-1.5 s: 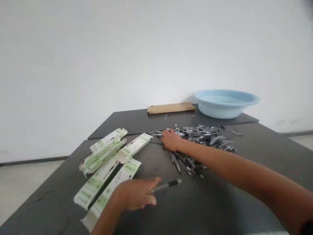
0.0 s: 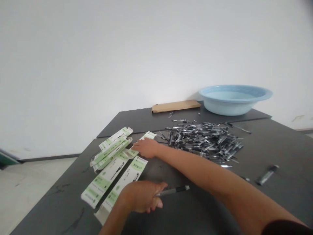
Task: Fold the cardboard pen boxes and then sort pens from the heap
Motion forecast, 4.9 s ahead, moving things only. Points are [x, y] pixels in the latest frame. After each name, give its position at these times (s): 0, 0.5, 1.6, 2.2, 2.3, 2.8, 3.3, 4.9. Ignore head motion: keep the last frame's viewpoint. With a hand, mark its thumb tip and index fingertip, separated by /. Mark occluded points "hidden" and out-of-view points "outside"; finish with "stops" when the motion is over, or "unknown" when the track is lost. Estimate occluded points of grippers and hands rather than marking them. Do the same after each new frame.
clear pen with black grip: [173, 191] [175, 194] [179, 198] [189, 189] [189, 188] [196, 182] hidden hidden
green and white pen box: [124, 184] [124, 184] [124, 184] [124, 184] [124, 184] [124, 184] [124, 184] [173, 164]
green and white pen box: [141, 144] [134, 144] [134, 146] stops
green and white pen box: [105, 178] [99, 183] stops
left hand: [159, 206]/[169, 188] [156, 206]/[172, 188] [167, 212]/[175, 192] [178, 202]/[181, 181] [180, 200]/[182, 179] [186, 197]/[185, 169] [172, 207]/[173, 177] outside/[150, 187]
right hand: [137, 154]/[132, 151] [137, 149]/[128, 150] [229, 149]/[224, 136] [238, 143]/[235, 135] [240, 152]/[236, 141] [209, 184]/[209, 184] [219, 137]/[216, 132] [175, 166]/[170, 158]

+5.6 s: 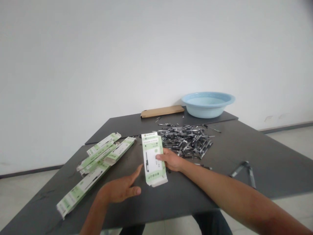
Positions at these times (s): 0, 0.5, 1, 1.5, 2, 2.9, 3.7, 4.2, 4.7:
green and white pen box: [154, 160] [152, 159] [152, 158] [151, 160] [137, 171] [139, 182] [140, 183] [141, 162] [142, 158]
left hand: [142, 189]/[144, 164] [147, 172]/[147, 151] [154, 172]/[146, 148] [140, 185]/[137, 159] [131, 193]/[138, 161] [136, 205]/[142, 184] [136, 200]/[145, 174] [138, 171]/[142, 149] [140, 170]/[144, 152]
right hand: [157, 158]/[152, 154] [154, 158]/[151, 151] [151, 159]/[149, 151] [150, 160]/[148, 154] [138, 181]/[136, 167] [144, 179]/[135, 176] [144, 178]/[140, 181] [140, 163]/[137, 159] [143, 154]/[143, 144]

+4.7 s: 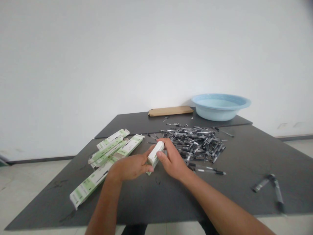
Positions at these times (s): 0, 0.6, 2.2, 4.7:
green and white pen box: [155, 155] [155, 155] [144, 155] [143, 157]
left hand: [154, 167]/[156, 150] [155, 166]/[156, 145] [136, 159]/[132, 142] [127, 167]/[130, 159]
right hand: [158, 152]/[157, 142] [154, 168]/[156, 142] [164, 163]/[161, 139] [165, 149]/[162, 146]

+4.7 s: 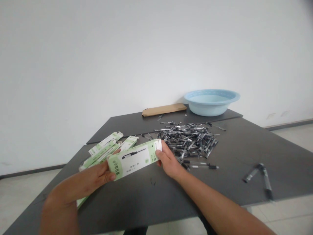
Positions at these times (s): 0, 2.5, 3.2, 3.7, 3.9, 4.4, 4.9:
green and white pen box: [135, 160] [134, 160] [140, 166] [133, 160] [146, 156] [157, 151] [151, 155]
left hand: [118, 172]/[122, 163] [120, 175]/[125, 158] [119, 179]/[124, 156] [133, 174]/[140, 165] [148, 169]/[151, 153] [154, 164]/[150, 144] [145, 157]/[143, 137]
right hand: [157, 150]/[154, 147] [152, 161]/[156, 139] [156, 160]/[153, 153] [150, 163]/[148, 160] [149, 160]/[144, 158] [152, 153]/[152, 146] [154, 153]/[152, 143]

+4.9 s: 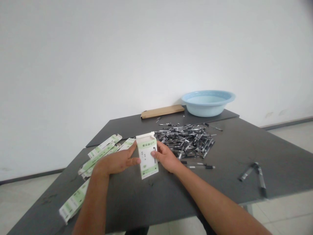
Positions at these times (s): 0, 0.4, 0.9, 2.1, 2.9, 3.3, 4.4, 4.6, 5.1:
green and white pen box: [148, 156] [148, 159] [148, 158] [142, 158] [142, 159] [144, 159] [148, 157] [148, 155] [137, 159]
left hand: [142, 158]/[141, 139] [139, 167]/[140, 144] [139, 171]/[137, 147] [137, 172]/[140, 151] [132, 172]/[133, 152] [133, 172]/[136, 151] [125, 181]/[131, 160] [124, 186]/[131, 163] [126, 199]/[134, 173]
right hand: [151, 154]/[149, 145] [153, 156]/[154, 142] [155, 154]/[154, 146] [148, 146]/[143, 144] [150, 145]/[147, 146] [151, 146]/[147, 146] [153, 150]/[149, 141] [157, 141]/[156, 136] [145, 144]/[147, 144]

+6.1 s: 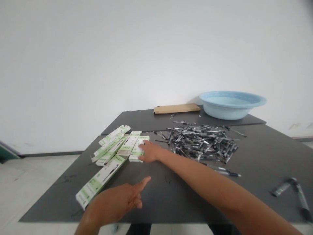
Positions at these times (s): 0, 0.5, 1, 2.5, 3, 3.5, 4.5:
green and white pen box: [130, 144] [130, 144] [127, 144] [181, 160] [180, 157] [188, 158] [185, 158]
left hand: [139, 202]/[149, 178] [136, 204]/[147, 183] [136, 206]/[147, 183] [147, 189]/[154, 165] [186, 166]/[179, 138] [184, 164]/[180, 141] [176, 162]/[172, 142]
right hand: [139, 159]/[139, 147] [143, 157]/[140, 145] [128, 156]/[125, 146] [197, 131]/[195, 131] [190, 134]/[189, 135] [187, 143]/[178, 141] [185, 153]/[177, 143]

